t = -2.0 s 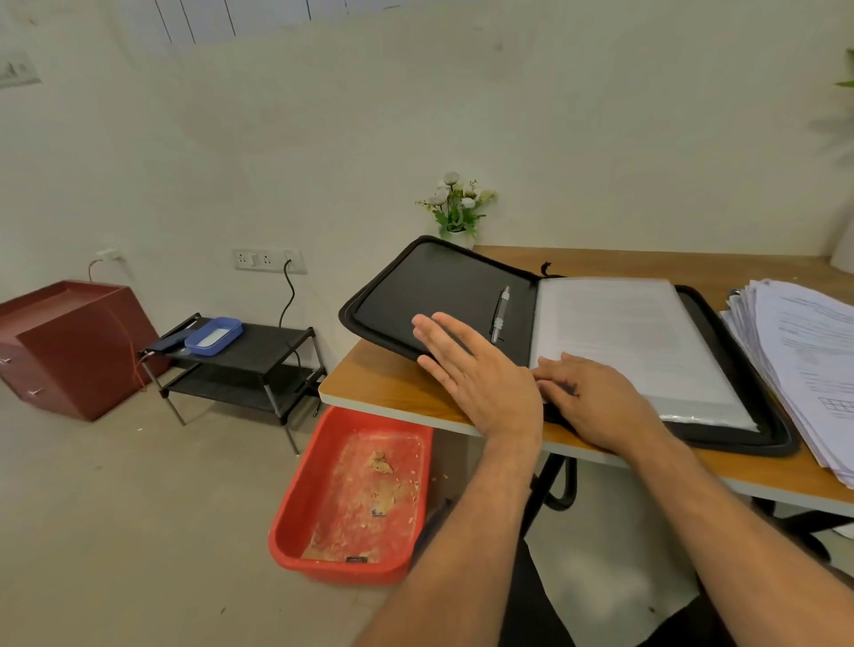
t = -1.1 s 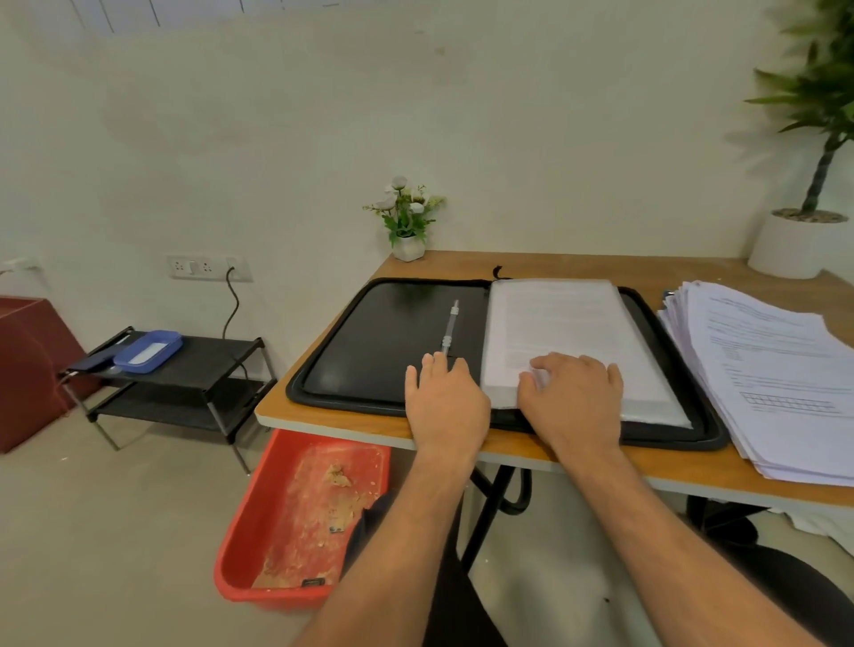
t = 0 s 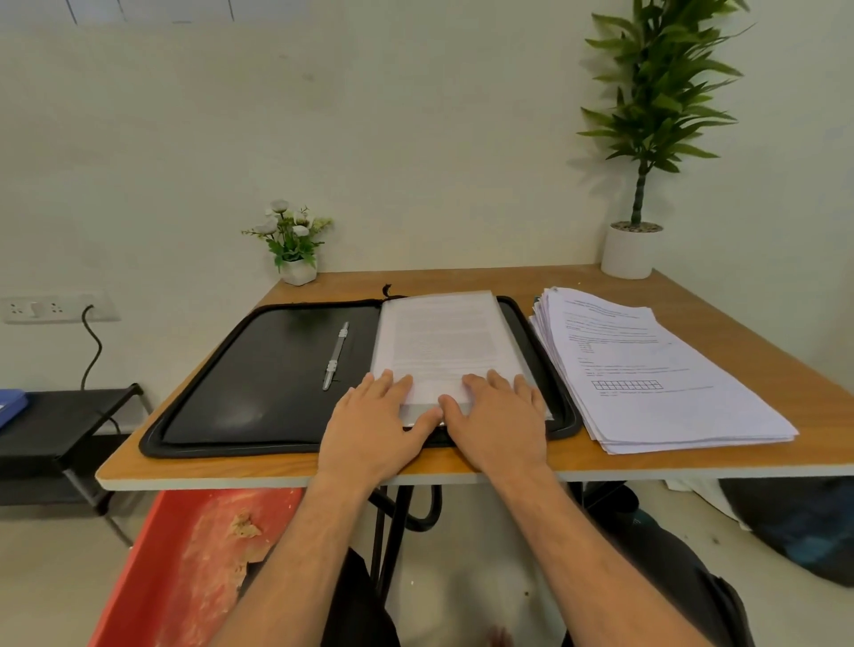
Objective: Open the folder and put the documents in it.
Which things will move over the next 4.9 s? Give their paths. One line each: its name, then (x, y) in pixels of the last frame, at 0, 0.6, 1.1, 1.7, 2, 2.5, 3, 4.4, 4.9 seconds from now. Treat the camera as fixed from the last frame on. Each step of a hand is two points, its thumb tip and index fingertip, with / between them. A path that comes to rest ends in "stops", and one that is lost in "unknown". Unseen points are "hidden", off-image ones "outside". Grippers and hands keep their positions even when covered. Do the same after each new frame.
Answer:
paper bundle with grid diagram: (638, 368) (638, 368) (638, 368) (638, 368) (638, 368) (640, 364) (638, 359) (498, 287) (465, 365)
left hand: (439, 405)/(409, 368) (443, 408)/(440, 378) (450, 394)/(442, 388) (514, 364)/(504, 360) (549, 311)/(539, 297) (569, 318)/(548, 289) (568, 322)/(547, 296) (433, 260)/(440, 257) (396, 340)/(401, 327)
right hand: (446, 393)/(469, 373) (447, 391)/(470, 369) (460, 391)/(475, 378) (567, 343)/(565, 324) (648, 344)/(648, 333) (663, 316)/(662, 313) (654, 310)/(658, 303) (545, 281)/(537, 267) (503, 350)/(504, 330)

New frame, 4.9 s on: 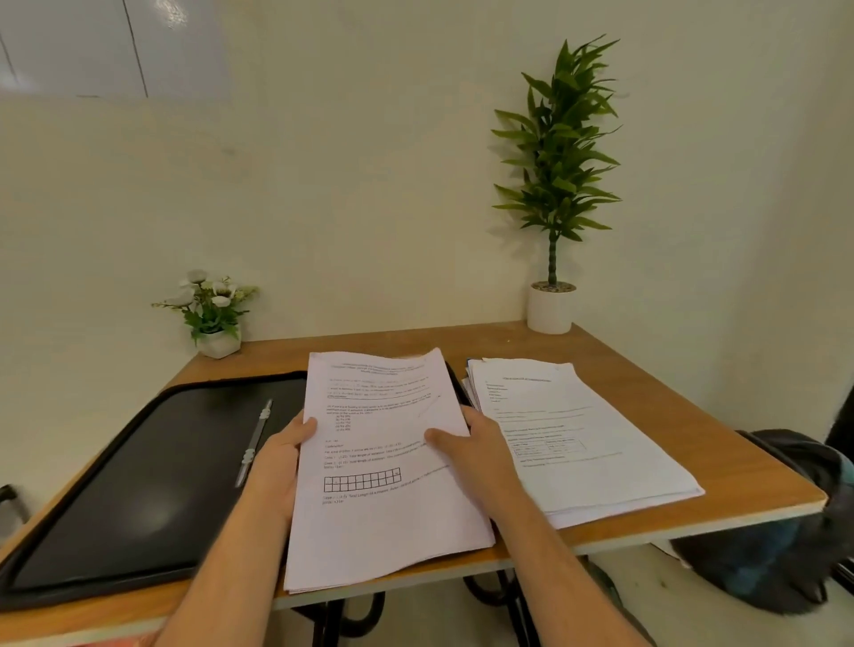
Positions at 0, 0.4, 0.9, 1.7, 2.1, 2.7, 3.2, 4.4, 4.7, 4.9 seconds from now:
paper bundle with grid diagram: (383, 460) (382, 472) (390, 464) (385, 457) (393, 465) (399, 464) (415, 455) (415, 439) (417, 481) (421, 480)
clear plastic sleeve: (328, 447) (328, 447) (328, 447) (328, 447) (328, 447) (328, 447) (328, 447) (328, 447) (328, 447) (336, 466)
left hand: (318, 426)/(324, 409) (316, 417)/(325, 412) (314, 416)/(341, 415) (322, 406)/(344, 421) (353, 414)/(356, 427) (370, 430)/(374, 412) (382, 480)/(383, 468) (366, 468)/(388, 456) (371, 476)/(384, 479) (357, 462)/(374, 457)
right hand: (428, 429)/(429, 407) (432, 445)/(447, 403) (436, 444)/(436, 420) (434, 464)/(434, 411) (424, 449)/(426, 412) (401, 449)/(406, 390) (411, 441)/(418, 401) (415, 435)/(454, 370) (426, 445)/(422, 413) (428, 443)/(428, 413)

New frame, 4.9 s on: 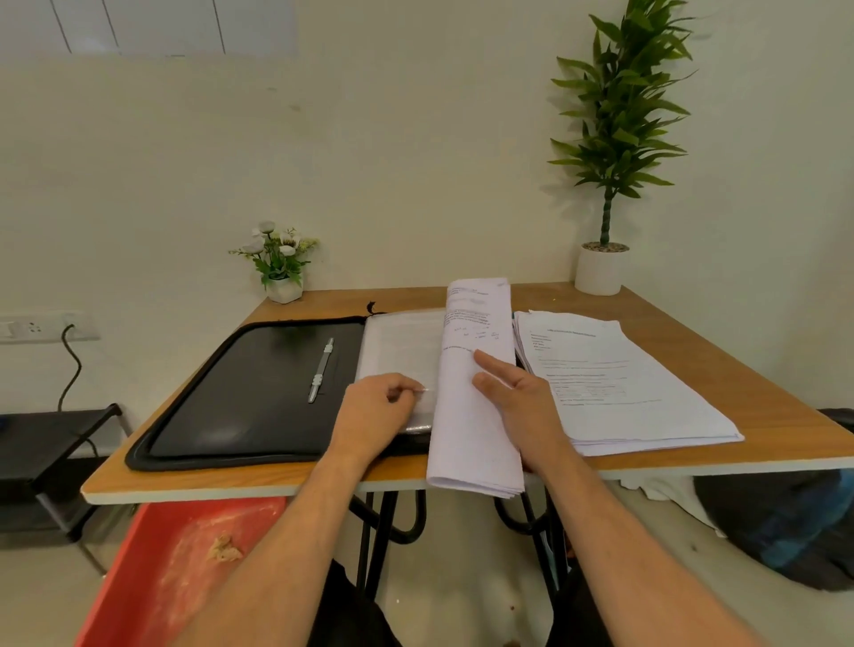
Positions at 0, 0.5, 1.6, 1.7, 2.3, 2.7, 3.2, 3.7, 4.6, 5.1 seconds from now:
paper bundle with grid diagram: (476, 387) (479, 399) (481, 447) (465, 446) (503, 492) (501, 509) (429, 441) (442, 405) (449, 407) (450, 407)
clear plastic sleeve: (410, 360) (400, 370) (449, 365) (474, 348) (420, 373) (438, 372) (434, 367) (434, 374) (434, 368) (439, 363)
left hand: (411, 390)/(426, 387) (407, 398)/(418, 393) (415, 400)/(409, 408) (408, 403)/(406, 398) (400, 365)/(404, 368) (423, 337)/(421, 345) (452, 375)/(455, 375) (464, 381)/(469, 384) (403, 390)/(429, 353) (395, 398)/(408, 357)
right hand: (477, 376)/(476, 351) (485, 404)/(472, 377) (479, 417)/(476, 368) (462, 418)/(471, 355) (484, 456)/(466, 363) (469, 456)/(433, 390) (446, 403)/(443, 375) (471, 385)/(473, 365) (486, 412)/(476, 387) (493, 409)/(483, 382)

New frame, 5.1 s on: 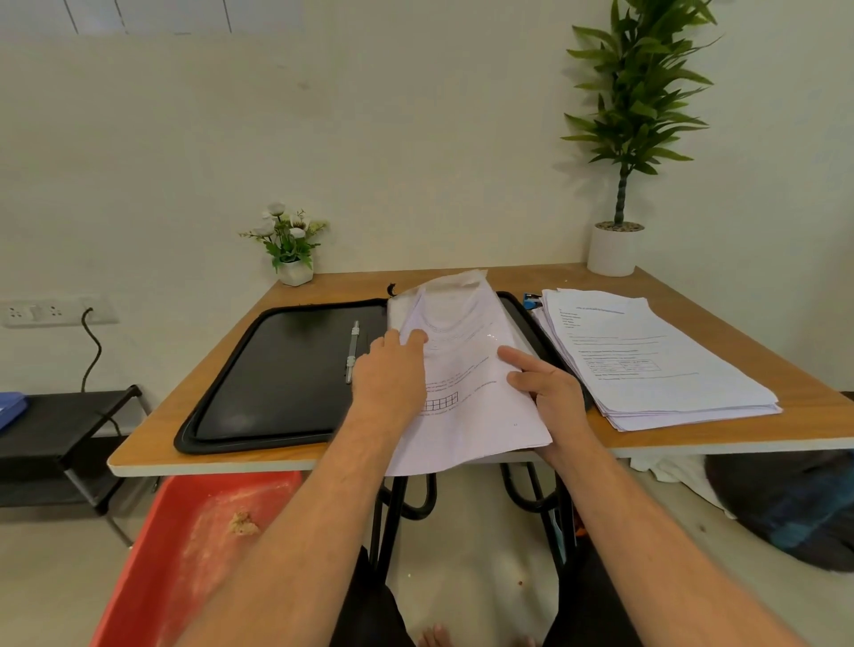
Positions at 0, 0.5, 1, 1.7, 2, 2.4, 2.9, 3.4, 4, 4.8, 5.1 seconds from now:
paper bundle with grid diagram: (462, 380) (464, 375) (463, 369) (456, 356) (460, 353) (458, 348) (454, 344) (452, 342) (455, 338) (444, 337) (442, 332)
left hand: (408, 372)/(420, 332) (468, 361)/(468, 346) (466, 353)/(469, 339) (479, 353)/(477, 334) (506, 409)/(484, 353) (496, 404)/(492, 355) (487, 391)/(487, 366) (475, 385)/(474, 363) (480, 379)/(473, 347) (481, 385)/(495, 360) (447, 378)/(470, 376)
right hand: (505, 382)/(495, 356) (513, 371)/(507, 350) (495, 378)/(517, 337) (521, 358)/(527, 351) (526, 356)/(535, 349) (524, 367)/(537, 350) (515, 380)/(537, 348) (518, 373)/(542, 349) (517, 359)/(518, 365) (521, 357)/(523, 328) (517, 392)/(501, 364)

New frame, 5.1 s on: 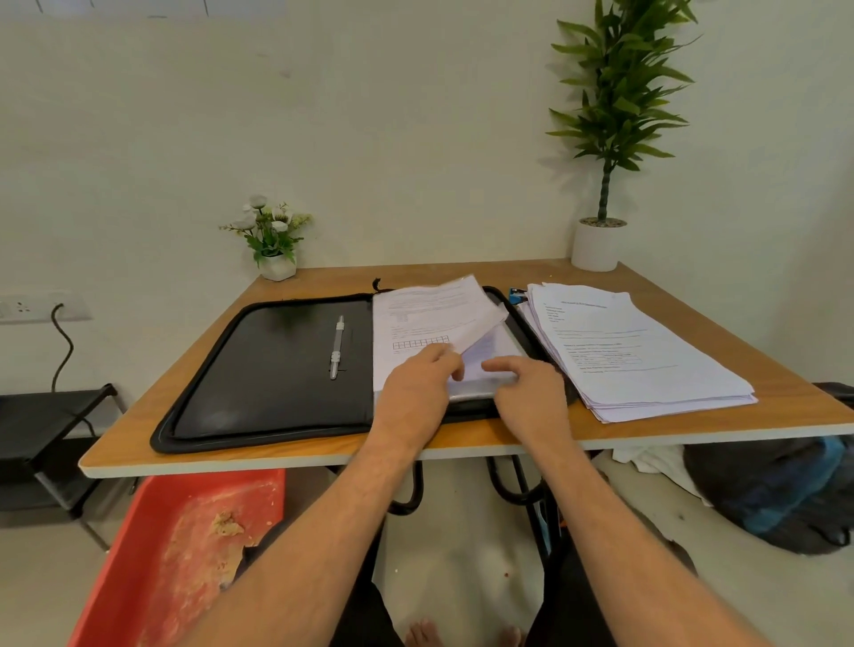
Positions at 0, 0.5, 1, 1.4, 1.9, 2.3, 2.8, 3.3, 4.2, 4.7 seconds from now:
paper bundle with grid diagram: (430, 327) (434, 327) (435, 328) (440, 330) (380, 284) (311, 347) (299, 356) stops
clear plastic sleeve: (430, 330) (434, 330) (435, 330) (440, 333) (378, 292) (307, 356) (295, 365) stops
left hand: (435, 372)/(458, 371) (469, 369)/(465, 342) (467, 365)/(460, 364) (461, 377)/(474, 365) (370, 347)/(365, 310) (318, 364)/(258, 363) (317, 371)/(242, 345) (384, 375)/(361, 356) (511, 370)/(516, 354) (558, 311)/(549, 287)
right hand: (505, 386)/(489, 358) (506, 347)/(502, 349) (521, 345)/(526, 332) (488, 365)/(487, 354) (465, 364)/(465, 357) (468, 359)/(464, 355) (468, 361)/(463, 358) (468, 362)/(462, 361) (551, 325)/(545, 319) (634, 316)/(640, 302)

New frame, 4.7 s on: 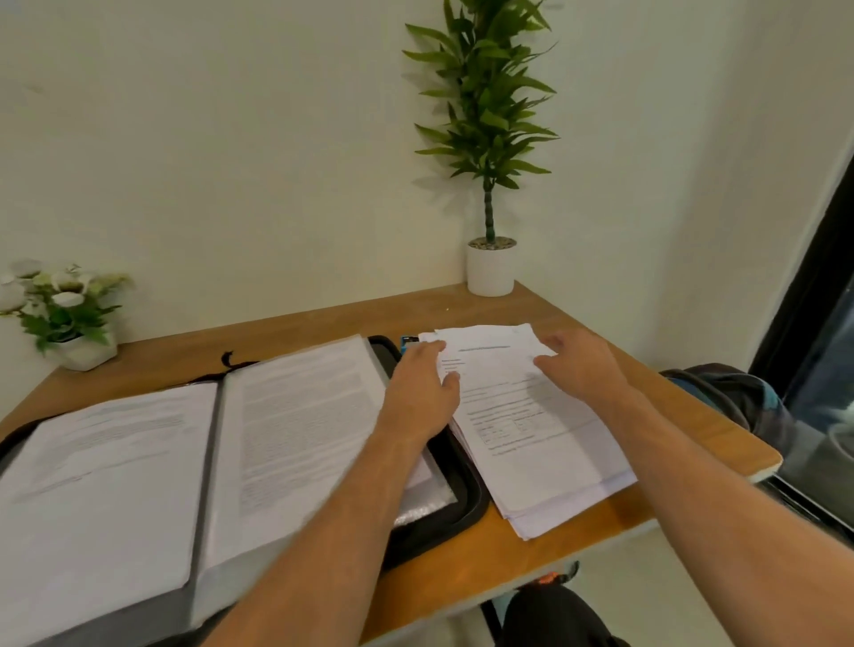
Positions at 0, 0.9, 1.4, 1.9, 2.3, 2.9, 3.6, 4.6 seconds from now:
paper bundle with printed form and table: (527, 416) (519, 407) (503, 382) (489, 333) (392, 334) (299, 467) (307, 486) (354, 495)
left hand: (454, 370)/(441, 339) (460, 380)/(424, 332) (439, 352)/(412, 326) (416, 319)/(427, 309) (311, 297)/(323, 291) (252, 454)/(259, 422) (247, 462)/(259, 432) (331, 443)/(327, 398)
right hand: (538, 359)/(542, 339) (525, 331)/(522, 321) (529, 290)/(528, 279) (516, 219)/(512, 204) (456, 298)/(449, 288) (362, 467)/(387, 381) (379, 458)/(375, 416) (371, 460)/(364, 399)

